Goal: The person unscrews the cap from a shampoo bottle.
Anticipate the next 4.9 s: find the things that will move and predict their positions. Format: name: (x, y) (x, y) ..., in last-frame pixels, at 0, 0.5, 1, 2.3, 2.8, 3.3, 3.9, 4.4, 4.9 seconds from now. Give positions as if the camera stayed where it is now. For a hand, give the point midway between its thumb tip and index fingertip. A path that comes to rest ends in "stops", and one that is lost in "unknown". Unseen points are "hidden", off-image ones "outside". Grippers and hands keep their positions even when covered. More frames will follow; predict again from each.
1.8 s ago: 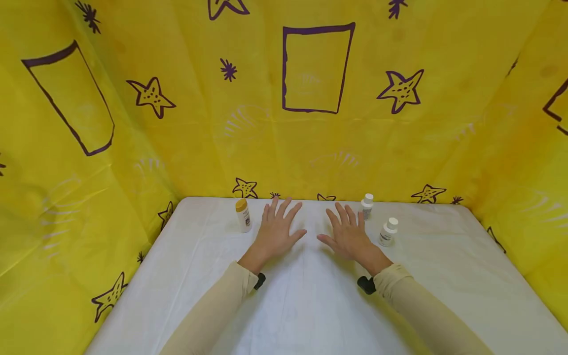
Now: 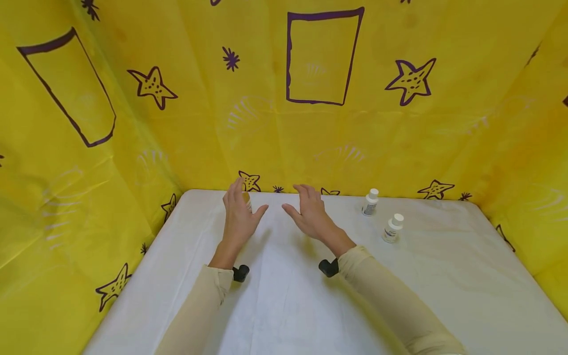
small white bottle with purple label: (246, 210) (246, 210) (245, 208) (262, 211) (277, 211) (295, 211) (314, 209) (323, 208) (328, 213)
orange-yellow bottle cap: (246, 197) (246, 197) (243, 199) (269, 204) (286, 202) (306, 202) (325, 200) (334, 200) (338, 201)
left hand: (251, 193) (240, 201) (243, 205) (262, 211) (278, 212) (298, 213) (318, 211) (329, 211) (333, 217)
right hand: (286, 197) (271, 199) (257, 202) (264, 206) (280, 201) (300, 201) (320, 198) (328, 198) (333, 200)

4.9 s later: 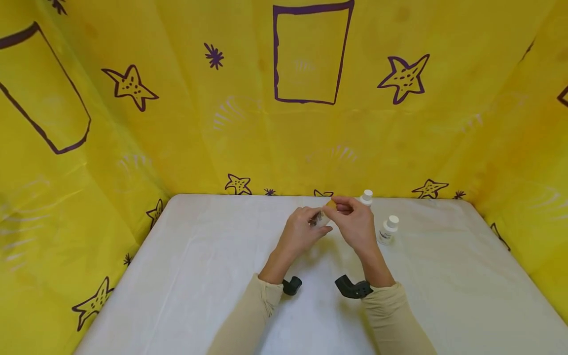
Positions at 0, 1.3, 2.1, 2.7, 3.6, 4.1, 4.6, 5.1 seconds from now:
orange-yellow bottle cap: (331, 205) (327, 208) (320, 210) (319, 212) (323, 212) (326, 212) (323, 215) (325, 217)
left hand: (326, 221) (322, 229) (320, 230) (320, 230) (321, 231) (322, 234) (319, 236) (324, 235)

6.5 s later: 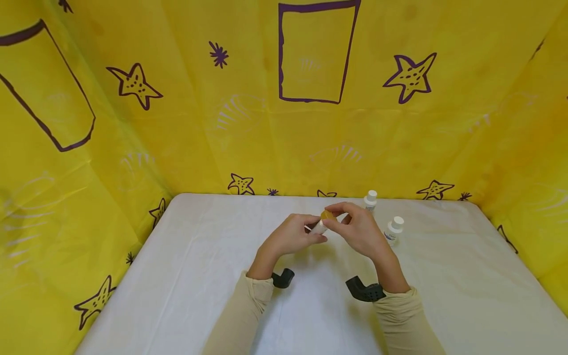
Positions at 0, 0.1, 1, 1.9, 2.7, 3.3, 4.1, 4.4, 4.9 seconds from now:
small white bottle with purple label: (319, 228) (319, 229) (321, 229) (323, 229) (306, 213) (262, 190) (251, 197) (249, 201) (250, 204)
orange-yellow bottle cap: (326, 216) (326, 217) (330, 217) (331, 214) (330, 207) (314, 207) (281, 207) (274, 212) (271, 216)
left hand: (322, 237) (322, 237) (326, 238) (327, 240) (312, 216) (270, 191) (251, 195) (250, 199) (250, 203)
right hand: (323, 217) (322, 216) (327, 212) (326, 215) (327, 210) (310, 207) (278, 208) (273, 213) (269, 218)

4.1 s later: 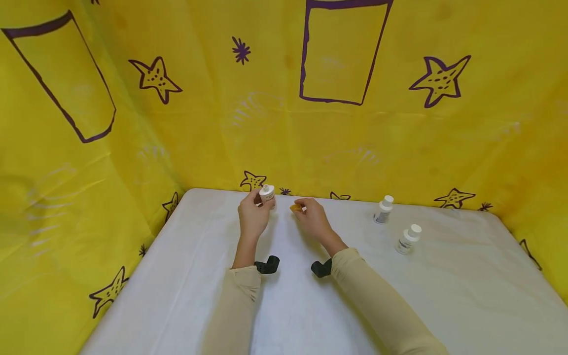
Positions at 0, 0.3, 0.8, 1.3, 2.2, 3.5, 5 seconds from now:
orange-yellow bottle cap: (296, 208) (288, 212) (285, 217) stops
left hand: (266, 195) (264, 198) (264, 202) (262, 202) (270, 185) (364, 215) (418, 243)
right hand: (291, 209) (286, 213) (282, 218) (282, 220) (332, 210) (427, 209) (410, 235)

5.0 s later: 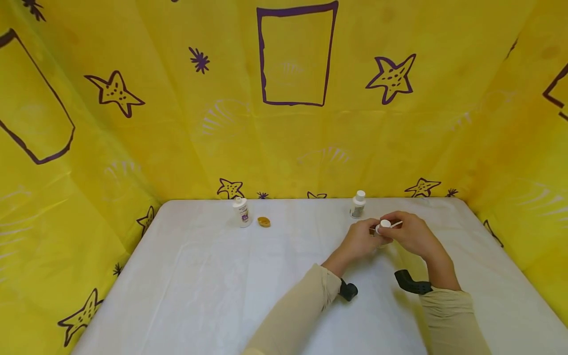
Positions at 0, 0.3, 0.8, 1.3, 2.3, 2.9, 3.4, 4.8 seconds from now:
white bottle with white cap: (381, 232) (381, 231) (376, 226) (369, 224) (343, 222) (343, 225) (328, 228) (318, 227)
left hand: (388, 234) (387, 234) (383, 232) (376, 234) (349, 232) (350, 235) (332, 238) (322, 239)
right hand: (378, 226) (378, 225) (375, 216) (366, 214) (341, 216) (342, 220) (328, 227) (323, 226)

